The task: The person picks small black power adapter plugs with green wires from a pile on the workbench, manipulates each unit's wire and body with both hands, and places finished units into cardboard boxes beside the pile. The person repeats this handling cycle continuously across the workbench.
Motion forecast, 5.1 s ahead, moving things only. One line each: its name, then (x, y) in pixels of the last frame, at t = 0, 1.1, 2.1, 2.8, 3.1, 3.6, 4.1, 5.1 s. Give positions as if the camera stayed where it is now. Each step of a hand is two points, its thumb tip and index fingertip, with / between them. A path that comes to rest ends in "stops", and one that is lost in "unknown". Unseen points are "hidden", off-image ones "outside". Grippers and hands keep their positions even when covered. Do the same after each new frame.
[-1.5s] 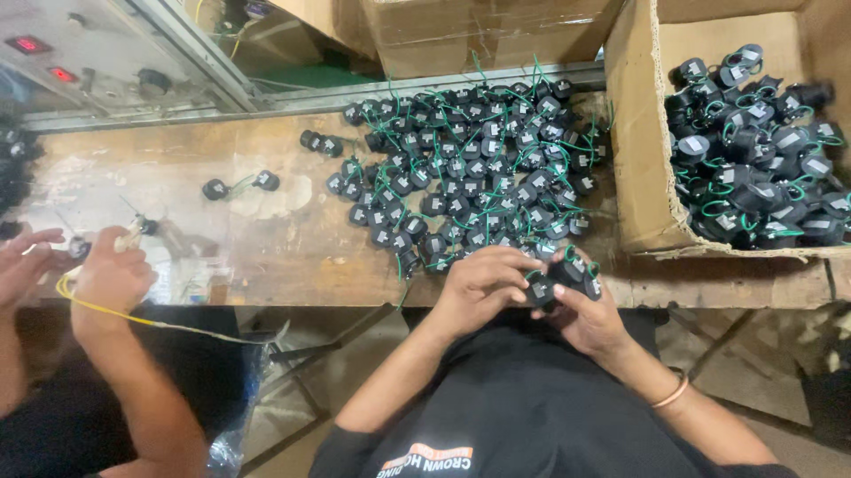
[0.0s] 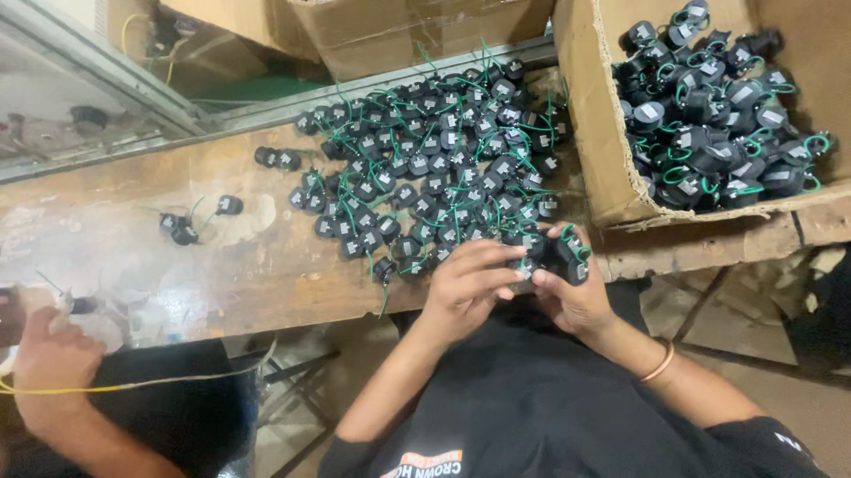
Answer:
black adapter plug with green wire: hidden hidden hidden hidden (510, 280) (511, 290) (526, 293) hidden
left hand: (511, 286)/(511, 271) (426, 184)/(417, 155) (386, 180)/(381, 174) (386, 160)/(381, 156) (508, 246)/(495, 234) (531, 291)/(505, 273) (385, 173)/(383, 161) (484, 283)/(468, 271)
right hand: (536, 275)/(555, 236) (694, 132)/(699, 119) (539, 275)/(534, 262) (536, 281)/(529, 263) (511, 300)/(501, 254) (510, 311)/(503, 285) (515, 301)/(503, 278) (504, 313)/(502, 284)

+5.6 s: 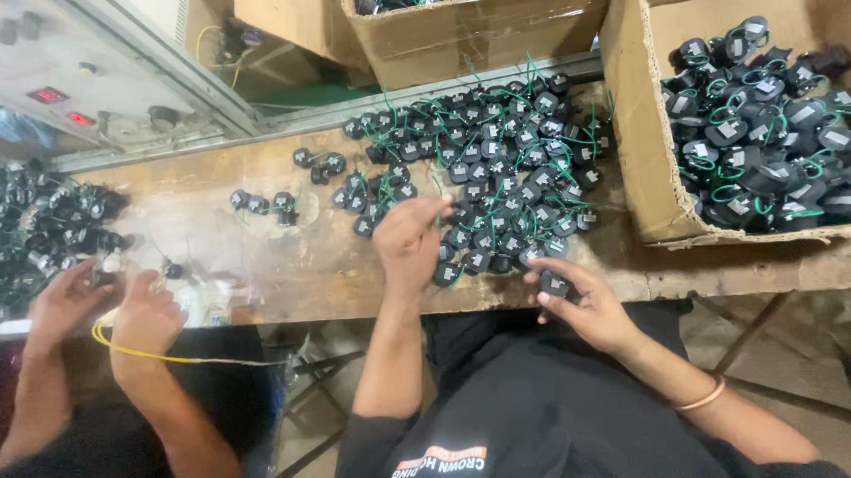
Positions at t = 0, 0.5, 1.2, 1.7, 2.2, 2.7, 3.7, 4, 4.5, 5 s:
black adapter plug with green wire: hidden (565, 292) (585, 299) (592, 299) (584, 308) hidden hidden hidden hidden hidden
black adapter plug with green wire: hidden hidden hidden hidden hidden hidden (553, 297) (546, 320) (549, 289) hidden
left hand: (438, 216)/(446, 203) (543, 296)/(544, 282) (457, 188)/(451, 175) (565, 262)/(573, 251) (561, 280)/(541, 278) (405, 190)/(389, 167) (536, 300)/(527, 288) (539, 310)/(521, 287) (436, 222)/(450, 212) (536, 311)/(536, 289)
right hand: (541, 302)/(531, 261) (550, 312)/(548, 288) (547, 314)/(569, 299) (558, 305)/(552, 271) (546, 308)/(548, 276) (765, 157)/(779, 123) (537, 321)/(530, 307) (528, 339)/(514, 306) (537, 303)/(521, 261) (535, 311)/(533, 298)

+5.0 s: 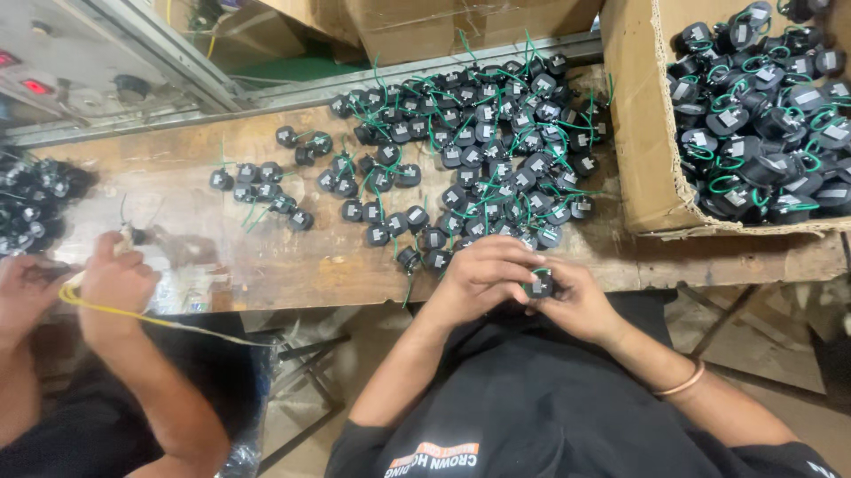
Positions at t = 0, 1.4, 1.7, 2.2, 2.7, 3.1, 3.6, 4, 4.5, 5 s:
black adapter plug with green wire: hidden (524, 285) (510, 306) (770, 235) hidden hidden hidden hidden hidden hidden
black adapter plug with green wire: hidden (426, 220) (426, 220) (426, 216) (450, 216) (541, 275) (522, 295) (515, 301) (537, 301) (540, 290)
left hand: (526, 299)/(527, 277) (516, 277)/(517, 267) (526, 300)/(507, 285) (427, 235)/(429, 207) (449, 233)/(448, 217) (516, 287)/(534, 280) (500, 282)/(512, 271) (507, 287)/(502, 261) (446, 212)/(458, 198) (422, 198)/(426, 180)
right hand: (524, 298)/(522, 286) (527, 301)/(515, 270) (520, 320)/(507, 286) (726, 256)/(748, 223) (765, 180)/(778, 153) (535, 290)/(520, 254) (528, 311)/(517, 280) (522, 314)/(514, 282) (525, 307)/(506, 291) (526, 297)/(514, 271)

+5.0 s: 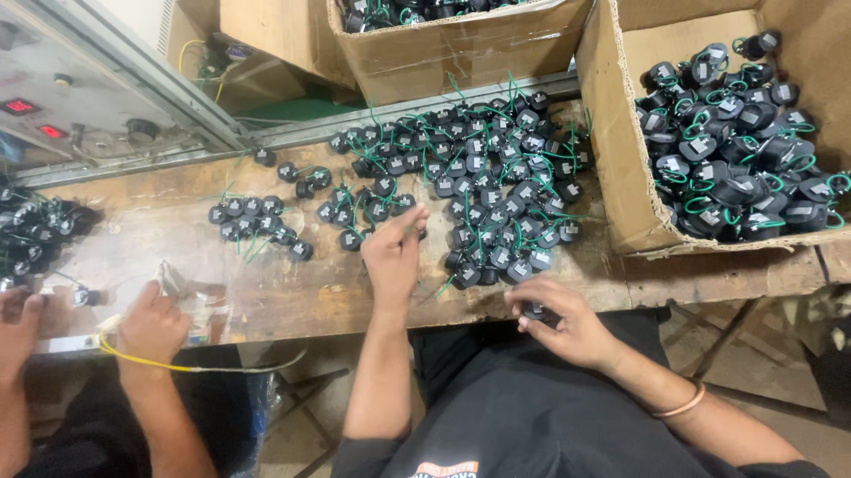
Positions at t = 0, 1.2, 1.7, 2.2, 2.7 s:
black adapter plug with green wire: (465, 276) (469, 273) (464, 281) (523, 325) (519, 323)
left hand: (418, 226)/(421, 209) (472, 281)/(459, 263) (448, 283)/(447, 269) (528, 301)/(535, 289) (509, 302)/(493, 298)
right hand: (522, 320)/(509, 295) (524, 320)/(521, 286) (530, 312)/(520, 304) (509, 344)/(509, 314) (510, 338)/(509, 316)

